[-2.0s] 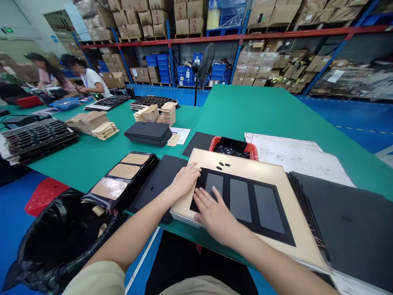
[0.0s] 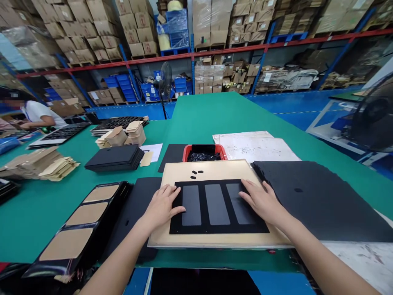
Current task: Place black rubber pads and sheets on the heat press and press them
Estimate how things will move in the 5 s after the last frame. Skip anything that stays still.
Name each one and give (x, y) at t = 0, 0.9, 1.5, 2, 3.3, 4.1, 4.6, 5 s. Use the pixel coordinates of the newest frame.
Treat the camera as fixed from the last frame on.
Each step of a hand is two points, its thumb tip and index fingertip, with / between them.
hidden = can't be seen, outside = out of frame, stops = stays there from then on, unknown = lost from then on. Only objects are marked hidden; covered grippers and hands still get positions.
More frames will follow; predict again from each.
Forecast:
black sheet with three gray panels: (217, 205) (217, 205) (216, 205) (220, 216) (217, 213) (218, 211) (220, 213) (221, 213)
small black oval rubber pad: (200, 171) (200, 171) (200, 171) (200, 171) (200, 171) (200, 173) (196, 195) (199, 195)
left hand: (184, 207)/(180, 189) (170, 190)/(172, 192) (173, 189)/(173, 193) (186, 227)/(187, 213) (199, 223)/(190, 194) (202, 216)/(191, 193) (194, 200)/(195, 195) (196, 195)/(200, 199)
right hand: (240, 192)/(240, 181) (243, 193)/(241, 182) (247, 214)/(241, 201) (249, 218)/(241, 204) (239, 204)/(241, 185) (204, 172)/(202, 173) (202, 194)/(201, 194) (202, 193)/(204, 196)

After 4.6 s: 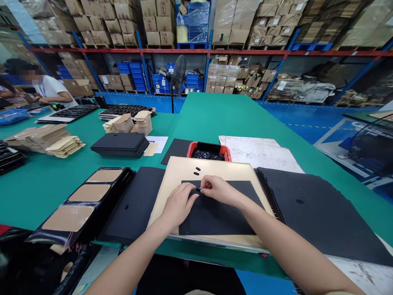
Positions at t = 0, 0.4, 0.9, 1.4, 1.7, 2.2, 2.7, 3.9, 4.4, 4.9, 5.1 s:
black sheet with three gray panels: (220, 211) (220, 210) (219, 214) (218, 213) (218, 213) (218, 213) (219, 212) (222, 198) (218, 199) (223, 215) (232, 229)
small black oval rubber pad: (199, 190) (203, 190) (206, 191) (206, 192) (206, 192) (207, 192) (213, 189) stops
left hand: (195, 194)/(197, 190) (199, 190)/(201, 195) (188, 205)/(198, 197) (187, 204)/(198, 197) (186, 203)/(197, 197) (188, 202)/(199, 194) (189, 205)/(201, 194) (196, 226)/(195, 188) (195, 230)/(195, 187) (201, 228)/(203, 200) (205, 239)/(211, 210)
right hand: (203, 190)/(202, 190) (204, 189)/(206, 193) (205, 188)/(208, 194) (203, 190)/(208, 197) (203, 191)/(209, 197) (201, 191)/(207, 197) (218, 189)/(216, 195) (200, 239)/(195, 213) (267, 222)/(269, 206) (261, 245)/(262, 217) (294, 253)/(288, 244)

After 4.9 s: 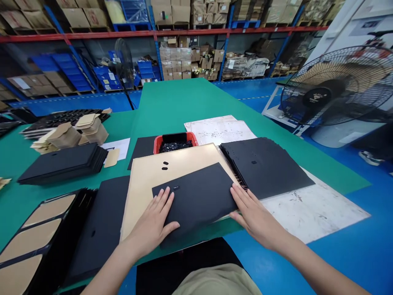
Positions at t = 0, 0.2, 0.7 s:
black sheet with three gray panels: (196, 200) (206, 209) (226, 197)
left hand: (178, 220)/(175, 193) (183, 229)/(183, 200) (208, 220)/(204, 191)
right hand: (231, 212)/(228, 188) (254, 207)/(251, 201) (272, 187)/(273, 194)

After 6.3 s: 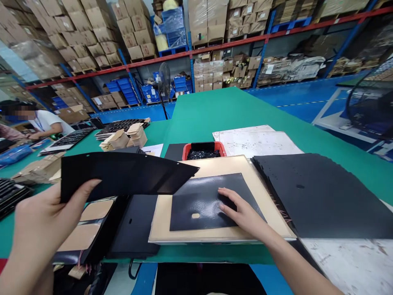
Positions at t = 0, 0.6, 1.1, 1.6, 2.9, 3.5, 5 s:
black sheet with oval hole: (212, 202) (213, 224) hidden hidden hidden hidden hidden
black sheet with three gray panels: hidden (207, 187) (214, 199) (214, 199) (214, 199) (215, 201) (215, 202)
right hand: (220, 206)/(216, 191) (247, 195)/(244, 197) (248, 199)/(247, 204) (247, 201)/(257, 209) (254, 200)/(261, 206) (254, 202)/(261, 209) (223, 196)/(226, 195)

